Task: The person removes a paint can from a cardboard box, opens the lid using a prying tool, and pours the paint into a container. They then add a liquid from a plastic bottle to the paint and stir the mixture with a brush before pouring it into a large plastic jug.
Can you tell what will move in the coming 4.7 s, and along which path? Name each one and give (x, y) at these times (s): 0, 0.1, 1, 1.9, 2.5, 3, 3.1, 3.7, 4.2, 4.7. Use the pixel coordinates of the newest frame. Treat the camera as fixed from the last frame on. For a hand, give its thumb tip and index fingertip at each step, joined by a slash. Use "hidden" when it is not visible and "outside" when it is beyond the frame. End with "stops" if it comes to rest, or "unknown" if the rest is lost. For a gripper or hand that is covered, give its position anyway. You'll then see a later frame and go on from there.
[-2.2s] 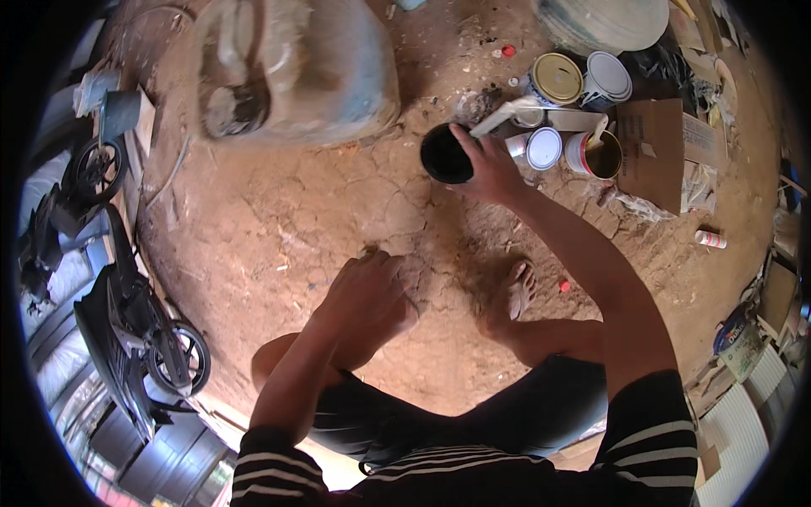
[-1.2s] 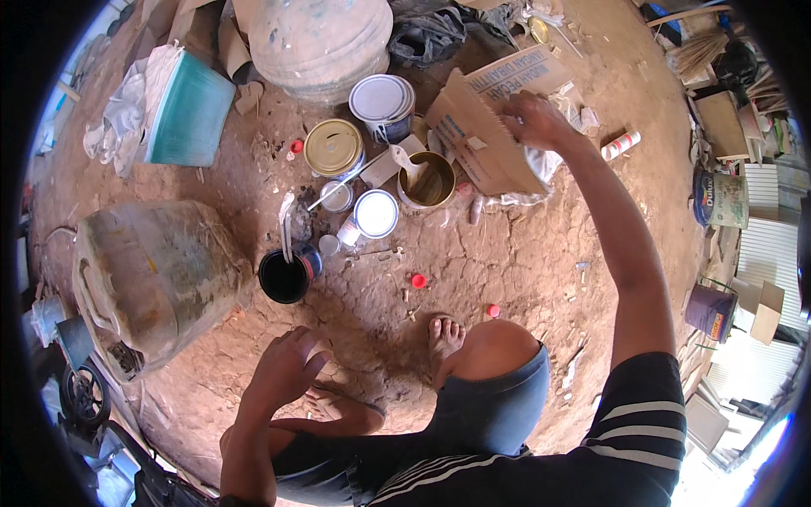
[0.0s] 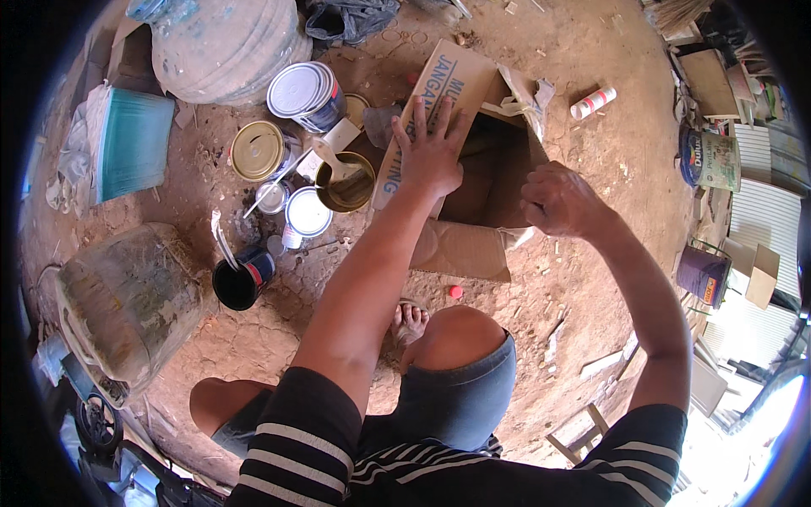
brown cardboard box: (466, 171) (461, 168) (454, 145) (466, 142) (468, 168) (468, 159) (475, 166) (458, 178) (468, 199) (480, 205)
blue and red paint can with silver lid: hidden hidden hidden hidden hidden hidden hidden (469, 170) (446, 244) (321, 307)
left hand: (451, 160)/(462, 114) (446, 157)/(457, 112) (413, 109)/(407, 95) (430, 180)/(420, 176) (421, 202)/(414, 206) (479, 231)/(475, 195) (488, 243)/(491, 201) (469, 238)/(481, 203) (446, 240)/(465, 200) (467, 285)/(456, 250)
right hand: (527, 203)/(541, 205) (532, 200)/(543, 201) (460, 116)/(486, 115) (516, 99)/(530, 107) (494, 104)/(507, 103) (493, 95)/(508, 94) (494, 100)/(509, 98) (484, 158)/(528, 138) (485, 247)/(544, 188) (427, 295)/(466, 192)

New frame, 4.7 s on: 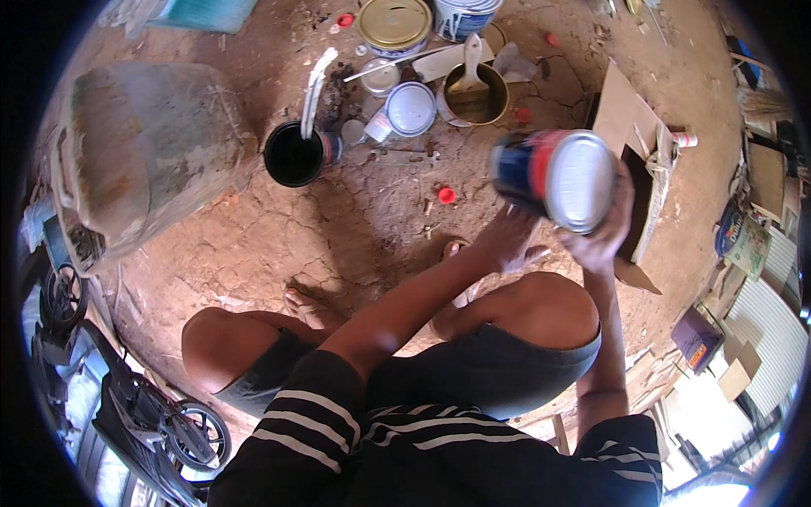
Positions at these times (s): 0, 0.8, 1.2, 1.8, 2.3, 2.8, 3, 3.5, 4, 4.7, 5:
brown cardboard box: (630, 171) (632, 185) (677, 150) (677, 69) (625, 40) stops
blue and red paint can with silver lid: (558, 177) (464, 209) (464, 209) (464, 209) (464, 209) (419, 180) (427, 235) (376, 218) (417, 177) stops
left hand: (540, 248)/(543, 210) (567, 220)/(548, 189) (621, 140)/(607, 128) unknown
right hand: (553, 233)/(608, 156) (635, 205)/(664, 202) (724, 213)/(725, 213) (760, 159)/(753, 146) (663, 118)/(665, 107) (560, 154)/(559, 135) (524, 183)/(522, 168) (460, 185)/(455, 174) (440, 176)/(437, 154) (491, 166)/(494, 156) outside

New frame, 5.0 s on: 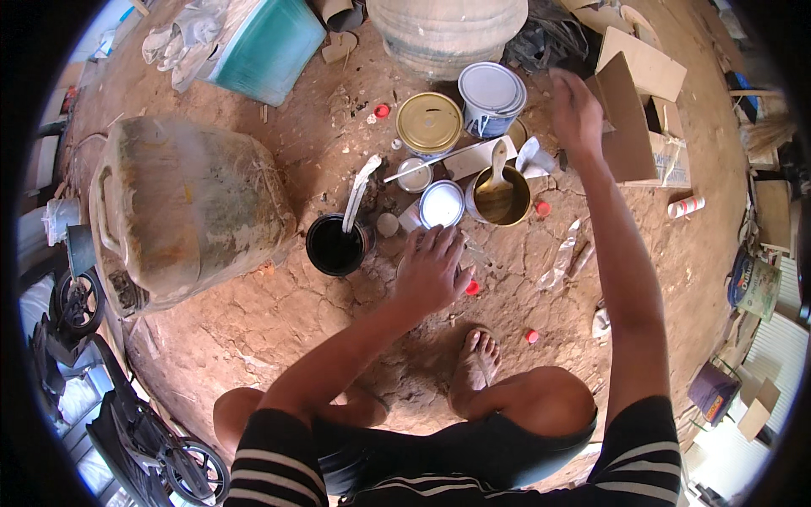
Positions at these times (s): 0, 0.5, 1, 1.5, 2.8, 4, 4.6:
white plastic bottle with red cap: hidden hidden hidden hidden (734, 254) (586, 363) (458, 407)
left hand: (470, 272)/(457, 236) (466, 279)/(456, 251) (468, 279)/(459, 252) (465, 280)/(455, 252) (451, 308)/(455, 268) (390, 434)/(404, 390) (380, 417)/(395, 382)
right hand: (560, 83)/(555, 75) (537, 64)/(543, 57) (543, 63)/(551, 57) (534, 72)/(537, 66) (781, 265)/(774, 229) (613, 385)/(604, 293) (391, 418)/(437, 340)

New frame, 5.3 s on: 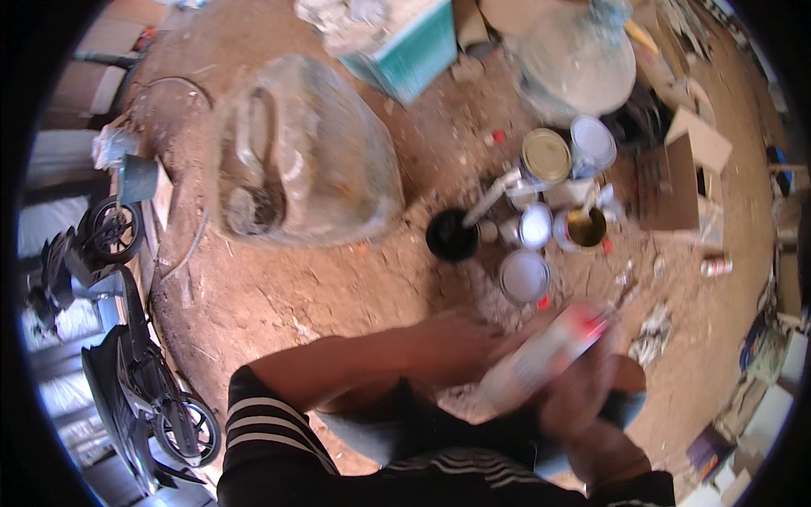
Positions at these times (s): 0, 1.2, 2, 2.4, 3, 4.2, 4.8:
white plastic bottle with red cap: (542, 359) (546, 287) (664, 283) (625, 316) (472, 396) (581, 327) (518, 350)
left hand: (490, 378)/(513, 339) (514, 345)/(517, 278) (478, 390)/(505, 344) (481, 386)/(505, 343) (475, 383)/(506, 346) (484, 382)/(501, 340) (475, 386)/(501, 349)
right hand: (592, 344)/(585, 305) (559, 309)/(607, 248) (662, 320)/(671, 267) (629, 331)/(656, 264) (470, 429)/(510, 345) (615, 333)/(645, 265) (538, 372)/(582, 278)

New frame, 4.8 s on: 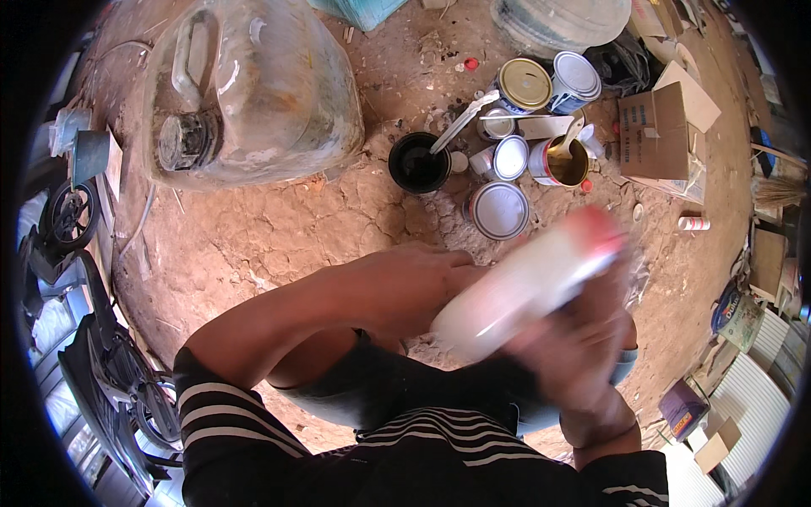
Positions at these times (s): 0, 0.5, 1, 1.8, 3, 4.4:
white plastic bottle with red cap: (528, 284) (626, 230) (564, 258) (569, 267) (678, 253) (582, 274)
left hand: (460, 333)/(487, 288) (458, 328)/(486, 290) (462, 332)/(486, 288) (488, 239)/(494, 229) (492, 278)/(498, 219) (522, 266)/(523, 217)
right hand: (559, 313)/(604, 194) (620, 269)/(656, 192) (606, 274)/(653, 193) (620, 276)/(651, 198) (612, 285)/(665, 237) (499, 278)/(561, 182)

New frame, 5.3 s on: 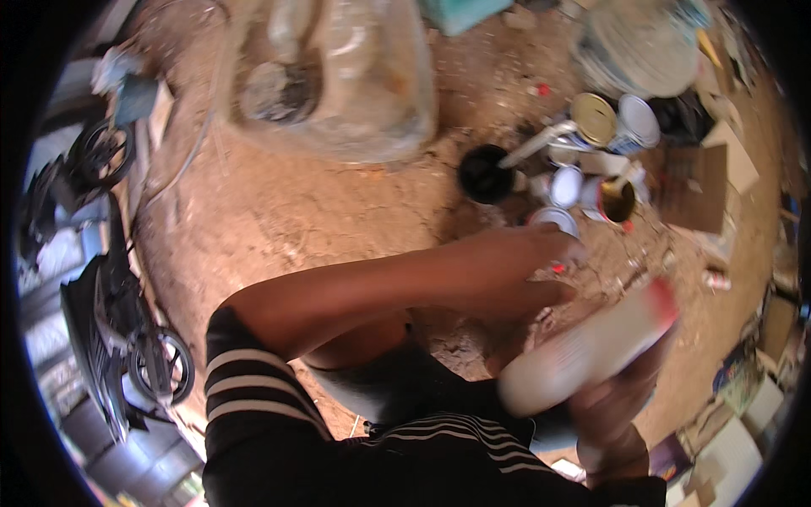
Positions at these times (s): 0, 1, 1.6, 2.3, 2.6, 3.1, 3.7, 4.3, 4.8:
white plastic bottle with red cap: (589, 347) (641, 289) (629, 293) (655, 303) (646, 299) (507, 367) (505, 360) (530, 352) (640, 294)
left hand: (565, 298)/(576, 253) (531, 287)/(563, 250) (530, 276)/(552, 243) (531, 266)/(552, 244) (531, 270)/(546, 243) (526, 265)/(551, 239) (543, 265)/(560, 239) (539, 265)/(564, 240) (543, 270)/(553, 249)
right hand: (649, 365)/(674, 271) (608, 323)/(632, 244) (631, 312)/(651, 255) (637, 331)/(654, 261) (636, 323)/(646, 256) (488, 413)/(525, 300) (488, 409)/(501, 301) (548, 372)/(583, 279) (615, 320)/(640, 251)

